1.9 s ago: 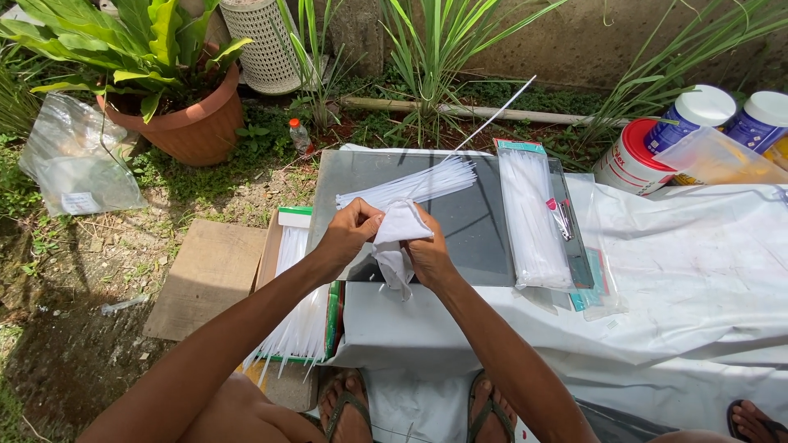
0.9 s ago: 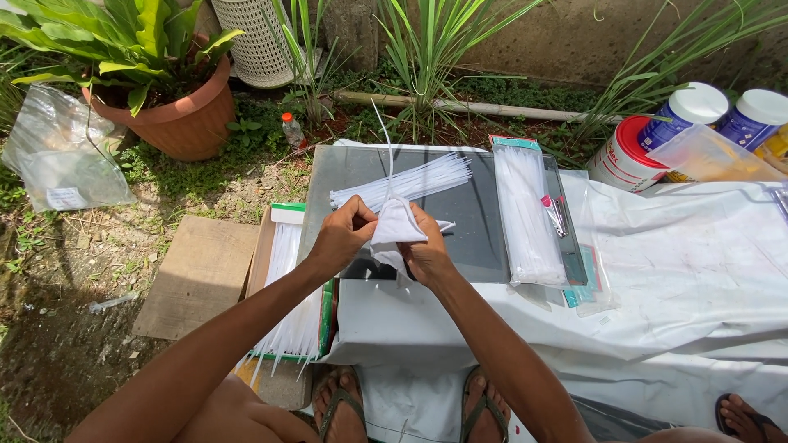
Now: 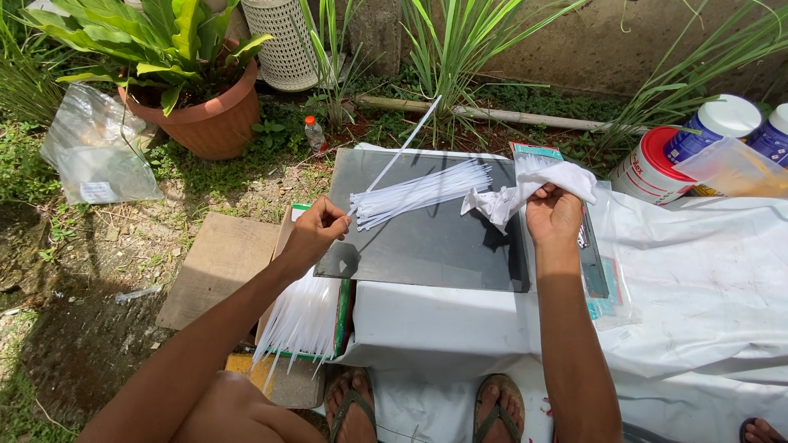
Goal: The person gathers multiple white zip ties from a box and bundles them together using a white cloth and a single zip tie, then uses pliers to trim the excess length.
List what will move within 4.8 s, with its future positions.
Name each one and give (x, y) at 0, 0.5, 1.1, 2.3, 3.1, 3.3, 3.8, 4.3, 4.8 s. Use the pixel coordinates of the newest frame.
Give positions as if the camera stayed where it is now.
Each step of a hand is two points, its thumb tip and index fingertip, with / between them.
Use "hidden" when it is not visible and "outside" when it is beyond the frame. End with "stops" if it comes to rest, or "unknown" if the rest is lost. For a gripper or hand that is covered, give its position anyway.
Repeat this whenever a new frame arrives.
white cloth: (527, 191) (408, 229) (503, 188) (507, 186) (467, 250) (469, 251) (466, 256) (473, 253) (473, 253)
white zip tie: (399, 154) (476, 157) (437, 195) (427, 184) (422, 76) (410, 101) (422, 180) hidden hidden
left hand: (347, 220)/(344, 220) (400, 220)/(397, 218) (356, 222)/(354, 221) (334, 212)/(331, 214) (351, 150)/(347, 151) (365, 184)/(361, 186) (375, 215)/(365, 207) (300, 269)/(290, 265) (298, 270)/(292, 272)
right hand: (555, 174)/(560, 175) (413, 212)/(411, 215) (537, 168)/(533, 176) (537, 162)/(540, 173) (421, 245)/(431, 254) (433, 238)/(441, 246) (421, 249)/(432, 254) (428, 242)/(440, 214) (426, 244)/(436, 219)

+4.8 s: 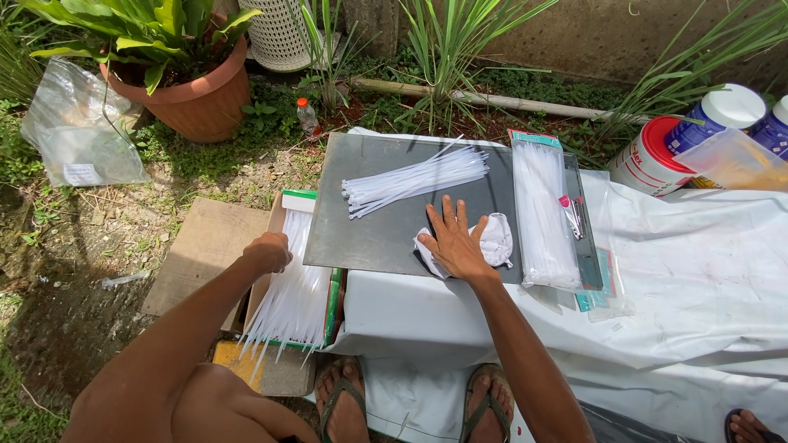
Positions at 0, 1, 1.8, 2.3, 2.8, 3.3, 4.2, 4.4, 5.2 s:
white cloth: (465, 244) (418, 241) (416, 235) (423, 231) (411, 246) (382, 221) (422, 243) (416, 233) (421, 253)
white zip tie: hidden (347, 206) (403, 241) (411, 259) (416, 239) (421, 219) hidden hidden hidden
left hand: (289, 257)/(282, 259) (349, 183)/(346, 188) (407, 230)/(407, 231) (419, 244)/(418, 249) (403, 193)/(408, 191) (375, 162)/(365, 150) (406, 192)/(393, 187) (395, 184)/(384, 183) (401, 201)/(400, 197)
right hand: (419, 234)/(430, 208) (448, 205)/(451, 207) (436, 191)/(433, 193) (419, 191)/(426, 179) (406, 201)/(409, 198) (420, 232)/(425, 204) (406, 206)/(404, 203) (403, 210)/(422, 186) (404, 203)/(401, 214)

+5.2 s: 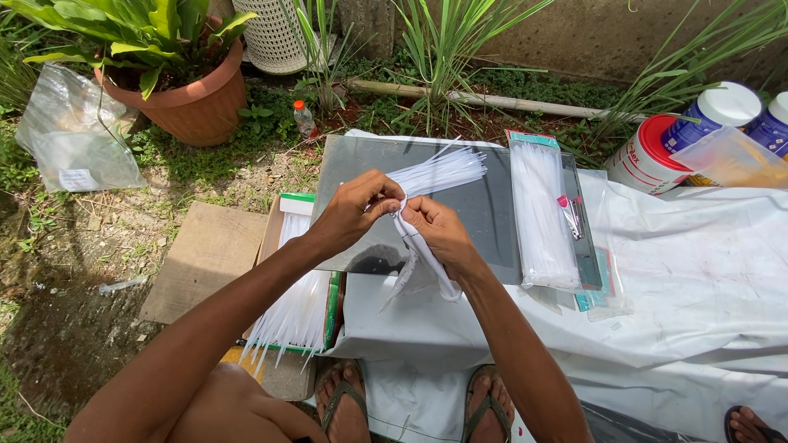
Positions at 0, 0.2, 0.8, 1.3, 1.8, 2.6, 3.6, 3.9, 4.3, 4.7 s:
white cloth: (420, 255) (421, 256) (488, 235) (425, 227) (409, 243) (423, 229) (445, 202) (516, 181) (493, 205) (415, 249)
white zip tie: hidden hidden (380, 158) (438, 139) (502, 111) (508, 116) (518, 145) (480, 173) (447, 154) (484, 146)
left hand: (399, 202)/(398, 199) (397, 204)/(394, 203) (282, 127)/(281, 128) (404, 179)/(396, 178) (417, 198)/(416, 207) (417, 211)/(415, 219) (405, 220)/(403, 219) (385, 212)/(381, 208) (376, 196)/(371, 197) (420, 212)/(417, 211)
right hand: (402, 205)/(399, 216) (401, 211)/(400, 224) (478, 187)/(476, 196) (446, 182)/(438, 184) (425, 189)/(420, 192) (445, 178)/(436, 170) (495, 155)/(483, 151) (569, 142)/(559, 134) (534, 166)/(521, 157) (435, 191)/(420, 189)

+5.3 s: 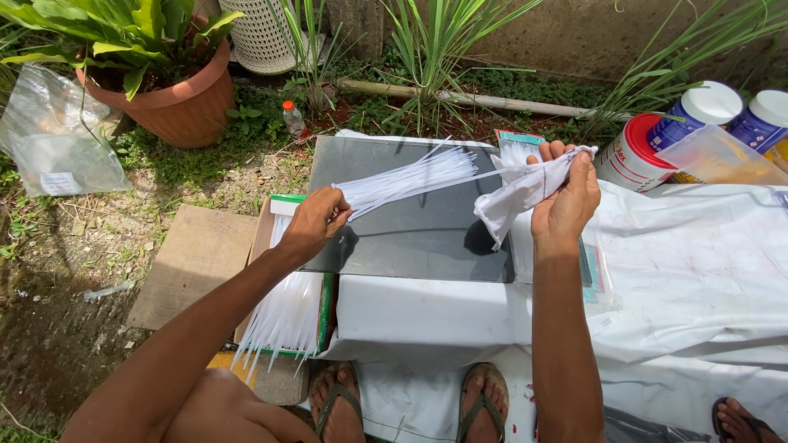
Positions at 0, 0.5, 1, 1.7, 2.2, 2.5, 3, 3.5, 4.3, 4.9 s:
white cloth: (523, 191) (465, 247) (460, 244) (436, 257) (436, 257) (436, 257) (432, 257) (418, 200) (423, 202) (401, 237)
white zip tie: (446, 185) (408, 169) hidden hidden hidden hidden hidden hidden hidden hidden
white zip tie: hidden hidden hidden hidden (248, 274) (233, 247) (347, 245) (402, 243) (438, 256) (435, 282)
left hand: (349, 212)/(344, 211) (351, 207)/(347, 204) (316, 179)/(309, 186) (283, 279)/(280, 272) (262, 261)/(255, 263) (237, 244)/(230, 244) (351, 247)/(344, 246) (402, 248)/(401, 246) (402, 188)/(408, 175) (391, 206)/(389, 206)
right hand: (586, 154)/(568, 150) (425, 215)/(427, 232) (396, 236)/(400, 235) (417, 250)/(426, 252) (432, 244)/(445, 234) (442, 252)/(442, 248) (424, 246)/(426, 243) (455, 189)/(452, 186) (423, 193)/(430, 185) (401, 219)/(393, 216)

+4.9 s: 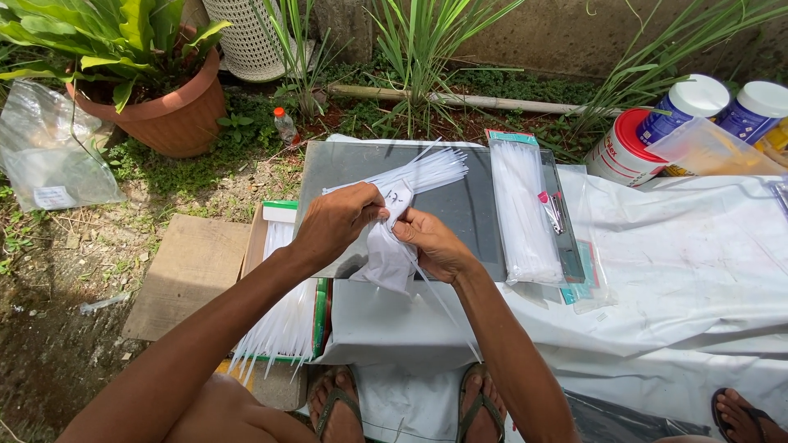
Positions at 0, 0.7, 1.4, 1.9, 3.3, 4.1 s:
white cloth: (389, 240) (443, 237) (411, 223) (403, 237) (397, 238) (429, 220)
white zip tie: (427, 283) (409, 211) (394, 119) (479, 133) (449, 148) (435, 129)
left hand: (380, 208)/(378, 209) (321, 185)/(313, 184) (341, 177)/(342, 190) (392, 216)/(388, 219) (389, 225)/(383, 221) (362, 206)/(359, 207)
right hand: (392, 222)/(384, 219) (434, 227)/(440, 228) (416, 202)/(412, 194) (398, 203)/(397, 192) (394, 208)/(389, 205) (457, 186)/(449, 187)

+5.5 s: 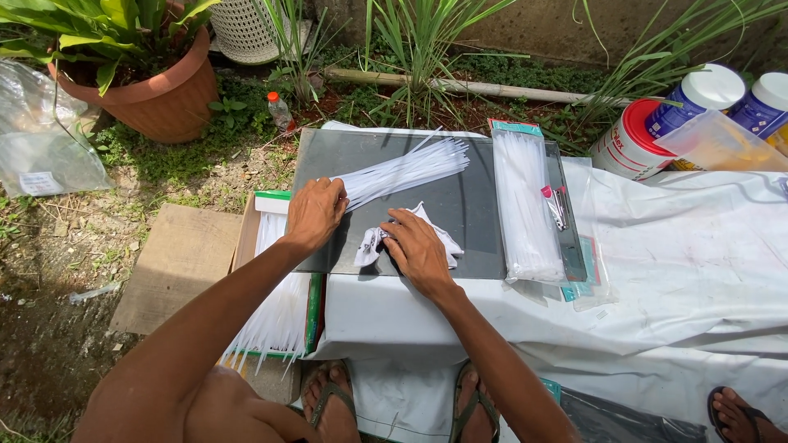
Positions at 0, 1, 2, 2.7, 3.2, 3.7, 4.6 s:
white cloth: (406, 240) (403, 238) (403, 238) (412, 208) (414, 212) (404, 209) (386, 228)
white zip tie: hidden hidden (247, 281) (317, 238) (373, 252) (375, 262) (385, 266)
left hand: (344, 202)/(340, 200) (281, 279)/(269, 269) (255, 274)/(254, 271) (302, 265)/(298, 264) (369, 269)/(368, 267) (376, 272)/(377, 272) (385, 282)/(388, 274)
right hand: (387, 240)/(383, 227) (384, 247)/(378, 234) (382, 247)/(377, 236) (420, 211)/(414, 201) (444, 188)/(436, 178) (432, 187)/(418, 180) (406, 198)/(410, 188)

